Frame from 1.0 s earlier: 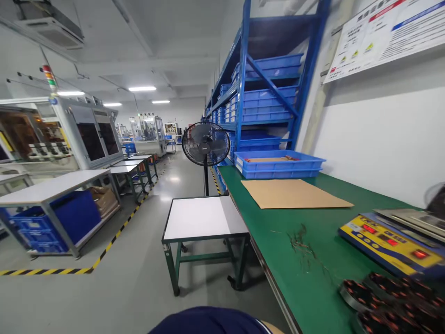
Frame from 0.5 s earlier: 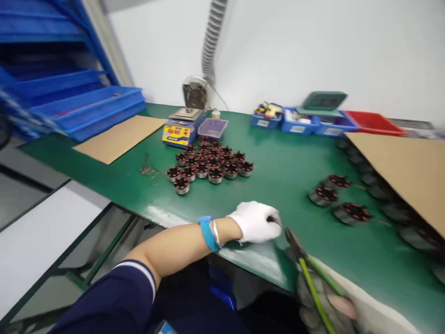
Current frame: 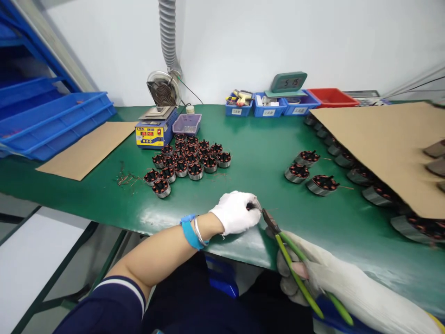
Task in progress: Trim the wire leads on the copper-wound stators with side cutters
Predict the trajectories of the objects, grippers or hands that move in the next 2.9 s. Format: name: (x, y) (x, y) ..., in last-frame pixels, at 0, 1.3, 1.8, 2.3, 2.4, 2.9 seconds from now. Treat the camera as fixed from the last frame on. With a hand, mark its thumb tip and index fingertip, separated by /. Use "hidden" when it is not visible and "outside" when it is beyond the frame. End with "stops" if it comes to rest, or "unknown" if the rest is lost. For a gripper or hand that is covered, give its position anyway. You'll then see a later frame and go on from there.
copper-wound stator: (250, 208) (301, 181) stops
copper-wound stator: (195, 171) (195, 171) (195, 168) (272, 225) stops
left hand: (256, 211)/(257, 213) (304, 263)/(293, 212) (204, 174)/(198, 171) (283, 236)/(270, 219) (282, 239)/(271, 219) (280, 235)/(270, 220)

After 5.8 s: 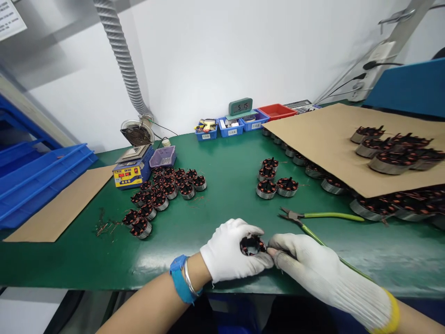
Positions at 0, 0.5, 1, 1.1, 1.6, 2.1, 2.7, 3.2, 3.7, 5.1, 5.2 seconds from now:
copper-wound stator: (253, 247) (250, 247) (251, 246) (251, 247) (255, 252) (257, 254) (255, 251) (258, 259) (261, 259) (266, 250) (264, 247)
left hand: (271, 265)/(262, 234) (264, 257)/(255, 241) (263, 256)/(253, 242) (263, 256)/(252, 242) (264, 257)/(256, 246) (260, 253)/(257, 250) (260, 256)/(255, 246) (263, 261)/(257, 259) (264, 262)/(260, 260) (271, 277)/(250, 261) (262, 255)/(243, 250)
right hand: (267, 243)/(278, 259) (267, 241)/(269, 242) (287, 221)/(288, 224) (275, 238)/(273, 225) (265, 242)/(278, 257) (271, 239)/(277, 244) (256, 252)/(274, 263) (261, 260)/(287, 271) (268, 248)/(274, 248) (268, 238)/(285, 254) (271, 240)/(288, 256)

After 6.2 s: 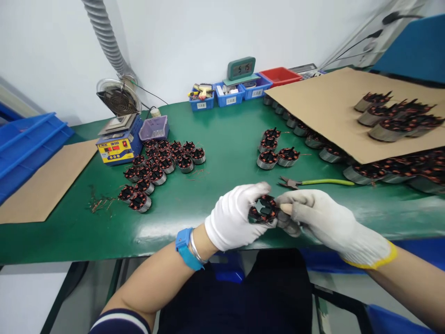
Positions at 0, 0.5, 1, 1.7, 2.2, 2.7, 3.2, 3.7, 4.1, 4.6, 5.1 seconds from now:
green-handled side cutters: (306, 184) (301, 188) (287, 193) (271, 198) (281, 183) (273, 227) (267, 225) (271, 229) (341, 173) (343, 171) (315, 180)
copper-wound stator: (264, 211) (252, 204) (234, 195) (235, 195) (233, 193) (238, 195) (240, 196) (227, 203) (251, 156) stops
left hand: (276, 218)/(269, 190) (260, 214)/(254, 189) (239, 198)/(238, 195) (239, 201)/(240, 196) (240, 193)/(241, 196) (244, 197)/(245, 198) (244, 199)/(245, 200) (242, 220)/(224, 193) (256, 196)/(245, 167) (329, 223)/(299, 180) (195, 168)/(187, 158)
right hand: (275, 206)/(282, 214) (289, 197)/(287, 203) unknown

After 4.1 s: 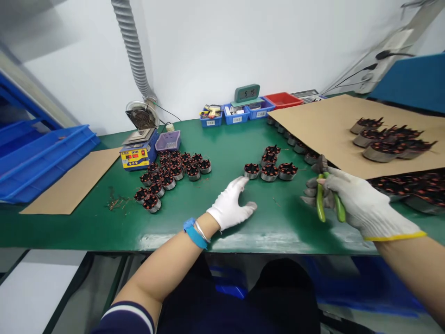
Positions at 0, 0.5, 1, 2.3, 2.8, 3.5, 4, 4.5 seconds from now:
green-handled side cutters: (325, 186) (332, 186) (309, 192) (290, 192) stops
copper-wound stator: (194, 173) (194, 173) (193, 172) (251, 215) (256, 214) (253, 211) stops
left hand: (255, 205)/(246, 178) (322, 233)/(296, 193) (201, 176)/(195, 167) (259, 225)/(254, 190) (251, 213)/(256, 187) (247, 204)/(254, 185) (262, 219)/(250, 187) (254, 214)/(251, 186)
right hand: (312, 184)/(318, 172) (314, 177)/(315, 174) (296, 192)/(300, 191) (263, 211)/(264, 216) (265, 217)/(273, 229) (261, 213)/(267, 220) (273, 198)/(280, 215) (270, 203)/(271, 198)

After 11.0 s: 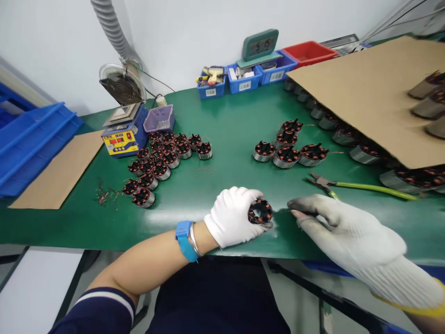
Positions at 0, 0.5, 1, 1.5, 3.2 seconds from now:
copper-wound stator: (260, 212) (270, 220) (265, 214) (266, 215) (264, 222)
left hand: (272, 224)/(259, 196) (262, 222)/(271, 205) (263, 217)/(265, 197) (269, 216)/(270, 194) (274, 243)/(266, 186)
right hand: (295, 206)/(288, 207) (294, 215)/(290, 220) (295, 242)/(273, 244) (290, 222)/(299, 233) (292, 207)/(280, 198)

